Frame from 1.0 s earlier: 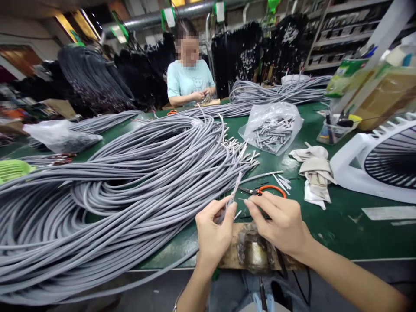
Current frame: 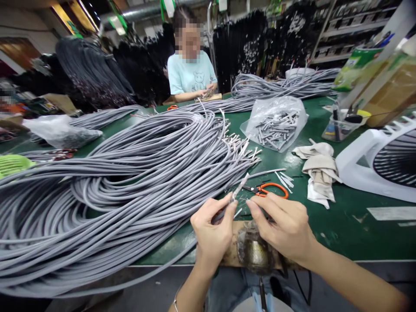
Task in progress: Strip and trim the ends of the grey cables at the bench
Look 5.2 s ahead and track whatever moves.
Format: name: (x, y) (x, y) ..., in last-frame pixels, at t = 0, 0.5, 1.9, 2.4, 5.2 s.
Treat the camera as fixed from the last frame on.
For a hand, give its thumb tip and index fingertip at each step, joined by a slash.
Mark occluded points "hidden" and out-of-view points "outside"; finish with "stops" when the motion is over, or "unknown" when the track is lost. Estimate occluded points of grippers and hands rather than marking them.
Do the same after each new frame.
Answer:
grey cable with stripped end: (232, 199) (235, 200) (233, 200) (237, 200) (233, 216)
thin dark metal pick: (246, 200) hidden (260, 207) hidden hidden
left hand: (235, 205)/(234, 195) (237, 206)/(239, 199) (237, 205)/(236, 200) (239, 205)/(242, 200) unknown
right hand: (251, 203)/(251, 207) (246, 204)/(247, 207) (248, 200)/(247, 207) (246, 201)/(244, 210) (241, 209)/(243, 218)

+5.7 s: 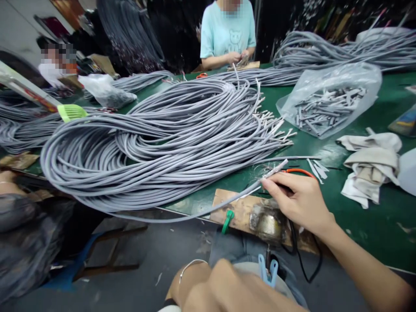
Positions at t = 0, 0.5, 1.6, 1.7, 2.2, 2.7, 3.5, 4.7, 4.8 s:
grey cable with stripped end: (254, 187) (257, 183) (255, 176) (257, 177) (253, 171) (256, 175) (252, 173) (259, 174) (259, 175)
right hand: (263, 184)/(263, 191) (266, 182)/(262, 187) (267, 176)/(266, 186) (267, 175)/(266, 186) (266, 182)/(262, 189) (267, 178)/(264, 186) (271, 175)/(266, 182) (268, 179)/(264, 189) (267, 182)/(264, 191)

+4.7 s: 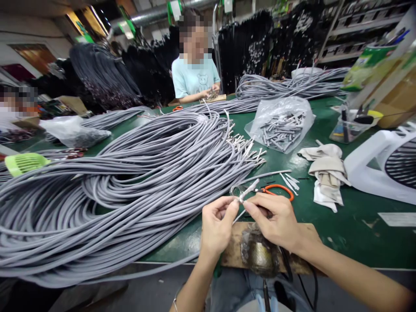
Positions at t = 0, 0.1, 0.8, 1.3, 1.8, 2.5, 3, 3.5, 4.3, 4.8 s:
grey cable with stripped end: (239, 200) (239, 201) (229, 195) (225, 192) (232, 196) (227, 193) (231, 200) (236, 202) (227, 203) (237, 206)
left hand: (239, 201)/(242, 202) (237, 201)/(241, 203) (225, 194)/(228, 200) (227, 197)/(232, 193) (233, 201)/(241, 206) (231, 198)/(232, 192) (236, 204)/(235, 195) (239, 207)/(235, 198) (233, 210)/(237, 221) (241, 214)/(223, 219)
right hand: (247, 205)/(247, 215) (246, 208)/(246, 217) (242, 238)/(240, 246) (242, 198)/(243, 209) (238, 201)/(241, 216) (244, 198)/(244, 207) (242, 200)/(240, 204) (243, 198)/(242, 210) (344, 150)/(334, 167) (235, 208)/(231, 203)

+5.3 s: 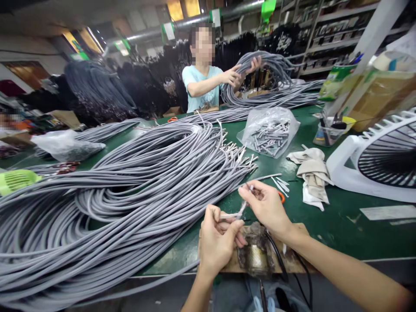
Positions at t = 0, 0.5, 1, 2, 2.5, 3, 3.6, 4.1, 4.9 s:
grey cable with stripped end: (238, 217) (234, 216) (231, 211) (214, 203) (220, 207) (225, 205) (228, 207) (232, 212) (233, 210)
thin dark metal pick: (250, 189) (260, 193) (253, 191) (255, 188) (230, 210) hidden hidden hidden hidden
left hand: (241, 218)/(218, 222) (236, 220)/(218, 214) (230, 213)/(232, 211) (215, 210)/(217, 208) (219, 209)/(225, 202) (225, 211)/(225, 202) (228, 214)/(223, 219) (234, 217)/(224, 214) (231, 217)/(225, 221)
right hand: (240, 189)/(245, 195) (234, 213)/(231, 191) (239, 196)/(239, 182) (251, 189)/(247, 186) (237, 212)/(232, 214) (235, 209)/(237, 218) (251, 194)/(255, 194) (238, 210)/(230, 204) (236, 207)/(235, 201)

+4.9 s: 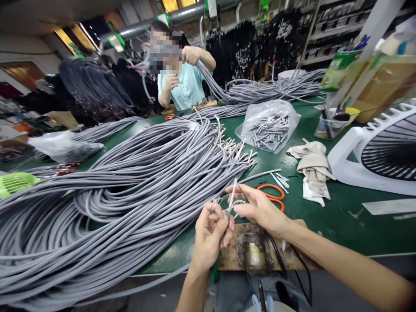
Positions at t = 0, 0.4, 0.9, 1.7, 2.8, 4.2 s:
grey cable with stripped end: (229, 209) (220, 209) (220, 209) (231, 210) (197, 203) (227, 211)
thin dark metal pick: hidden (246, 200) (255, 184) (261, 189) (255, 192) (240, 191)
left hand: (227, 216)/(221, 220) (225, 217)/(215, 201) (225, 214)/(219, 207) (232, 214)/(232, 204) (201, 206)/(202, 201) (228, 216)/(224, 209)
right hand: (232, 205)/(231, 199) (231, 204)/(234, 212) (246, 192)/(245, 192) (245, 198)/(247, 204) (254, 190)/(249, 193) (236, 201)/(244, 216)

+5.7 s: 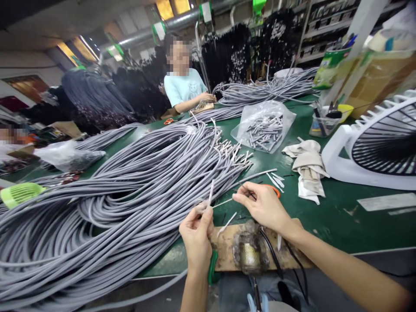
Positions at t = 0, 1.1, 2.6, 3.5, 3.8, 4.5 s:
grey cable with stripped end: (209, 205) (214, 219) (235, 205) (230, 206) (239, 211) (222, 205)
thin dark metal pick: hidden hidden (254, 189) (240, 191) (250, 196) (243, 207)
left hand: (211, 207)/(208, 204) (199, 210)/(207, 215) (236, 209)/(244, 203) (229, 210)/(236, 201) (234, 217)/(241, 207) (223, 211)/(226, 198)
right hand: (235, 194)/(241, 201) (232, 215)/(223, 223) (240, 191)/(243, 203) (234, 200)/(254, 214) (235, 193)/(251, 207) (233, 203)/(242, 220)

